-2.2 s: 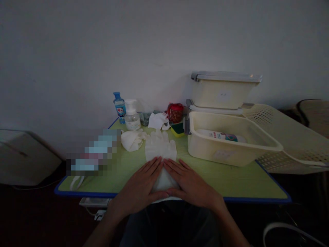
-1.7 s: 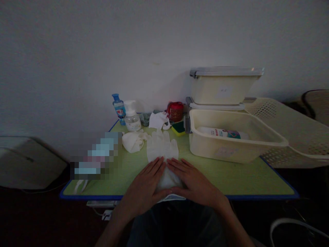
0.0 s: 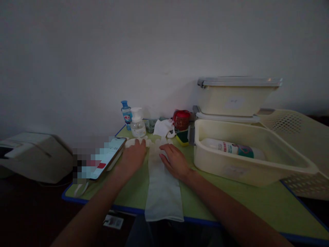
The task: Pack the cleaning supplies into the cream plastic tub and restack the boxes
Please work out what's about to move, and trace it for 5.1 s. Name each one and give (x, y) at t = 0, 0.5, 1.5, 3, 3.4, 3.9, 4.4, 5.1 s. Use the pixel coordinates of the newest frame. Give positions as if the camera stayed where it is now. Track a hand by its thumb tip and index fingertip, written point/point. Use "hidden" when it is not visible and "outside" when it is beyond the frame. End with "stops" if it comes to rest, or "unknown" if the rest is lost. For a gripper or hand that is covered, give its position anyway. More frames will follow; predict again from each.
white rubber glove: (136, 143) (167, 137) (162, 140) (164, 142) stops
left hand: (144, 150)/(144, 142) (164, 139)/(161, 138) (163, 142)/(150, 133) (159, 141)/(162, 140) (170, 146)/(165, 140) (165, 145)/(163, 132) (161, 143)/(160, 134) (155, 141)/(158, 144)
right hand: (160, 153)/(158, 149) (160, 154)/(164, 144) (173, 148)/(172, 144) (169, 148)/(171, 148) (174, 149)/(176, 145) (170, 145)/(175, 150) (170, 143)/(172, 149) (175, 149)/(177, 145)

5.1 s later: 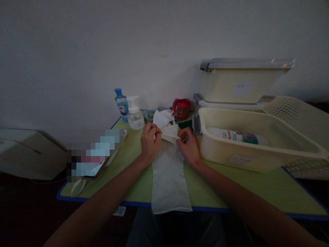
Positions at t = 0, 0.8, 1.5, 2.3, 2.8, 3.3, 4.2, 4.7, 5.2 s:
white rubber glove: (169, 134) (170, 135) (168, 133) (169, 134) (171, 138) (175, 141) (163, 105) (160, 109) (160, 109)
left hand: (157, 133)/(161, 135) (167, 132)/(166, 131) (157, 131)/(155, 126) (164, 129)/(164, 131) (167, 127)/(167, 134) (176, 139)/(172, 138) (149, 63)/(148, 70) (144, 62)/(145, 68) (150, 80)/(146, 81)
right hand: (178, 141)/(180, 136) (176, 134)/(179, 141) (180, 132)/(180, 140) (175, 136)/(176, 138) (175, 132)/(178, 136) (181, 127)/(179, 133) (181, 74)/(186, 66) (179, 74)/(180, 52) (171, 81)/(180, 83)

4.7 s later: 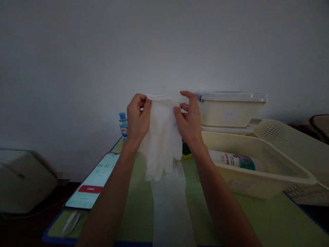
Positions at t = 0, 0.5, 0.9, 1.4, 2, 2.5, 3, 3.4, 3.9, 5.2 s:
white rubber glove: (162, 137) (162, 137) (164, 134) (164, 120) (171, 193) (170, 195) (170, 195) (170, 194) (170, 192) (171, 173)
white rubber glove: (170, 202) (170, 202) (170, 202) (170, 202) (170, 202) (170, 202) outside outside outside hidden
left hand: (150, 100)/(150, 104) (153, 112)/(150, 113) (154, 109)/(150, 110) (154, 105)/(151, 105) (152, 237)/(164, 230) outside outside outside (153, 241)/(160, 234) (156, 184)/(151, 187)
right hand: (178, 108)/(178, 94) (172, 115)/(179, 116) (181, 101)/(182, 111) (178, 103)/(181, 106) (191, 240)/(184, 238) outside outside outside (190, 244)/(185, 240) (193, 189)/(191, 192)

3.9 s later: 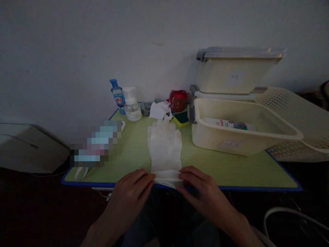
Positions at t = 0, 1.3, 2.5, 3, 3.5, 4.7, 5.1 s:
white rubber glove: (166, 150) (167, 135) (165, 136) (166, 138) (166, 140) (166, 142) (166, 139)
left hand: (151, 181)/(157, 178) (152, 142)/(148, 146) (156, 146)/(159, 147) (151, 152)/(154, 148) (148, 157)/(152, 155) (151, 165)/(149, 169) (151, 154)/(151, 160)
right hand: (181, 183)/(177, 180) (187, 146)/(185, 149) (182, 151)/(176, 147) (183, 153)/(181, 148) (184, 158)/(180, 155) (187, 167)/(184, 169) (185, 156)/(183, 158)

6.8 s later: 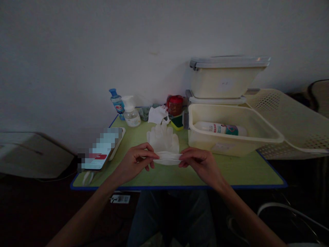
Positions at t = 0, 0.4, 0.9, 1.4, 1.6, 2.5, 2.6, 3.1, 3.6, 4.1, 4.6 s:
white rubber glove: (164, 144) (164, 144) (163, 139) (157, 120) (157, 117) (153, 118) (151, 117) (155, 126) (153, 124) (159, 150) (161, 158)
left hand: (157, 157)/(160, 160) (157, 158)/(160, 160) (155, 149)/(159, 150) (142, 95)/(140, 76) (132, 75)/(132, 60) (126, 72)/(128, 70) (126, 68)/(125, 64) (141, 80)/(139, 76) (143, 135)/(143, 137) (149, 176)/(152, 181) (150, 195)/(157, 192)
right hand: (182, 157)/(178, 161) (177, 160)/(177, 162) (179, 151)/(178, 155) (176, 98)/(175, 92) (173, 76)/(174, 67) (171, 71)/(171, 68) (173, 67)/(173, 62) (168, 77)/(168, 78) (173, 134)/(167, 133) (174, 174)/(170, 175) (180, 187)/(174, 187)

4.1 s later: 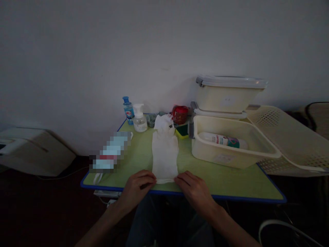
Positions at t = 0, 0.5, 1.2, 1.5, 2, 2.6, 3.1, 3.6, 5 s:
white rubber glove: (165, 156) (166, 164) (166, 155) (166, 157) stops
left hand: (154, 180)/(157, 185) (155, 198)/(162, 197) (184, 178)/(176, 156) (186, 178)/(176, 155) unknown
right hand: (178, 181)/(174, 181) (184, 193)/(178, 193) (180, 185)/(176, 183) (179, 143)/(175, 138) (178, 141)/(176, 141) (180, 145)/(174, 142) (182, 144)/(175, 141) stops

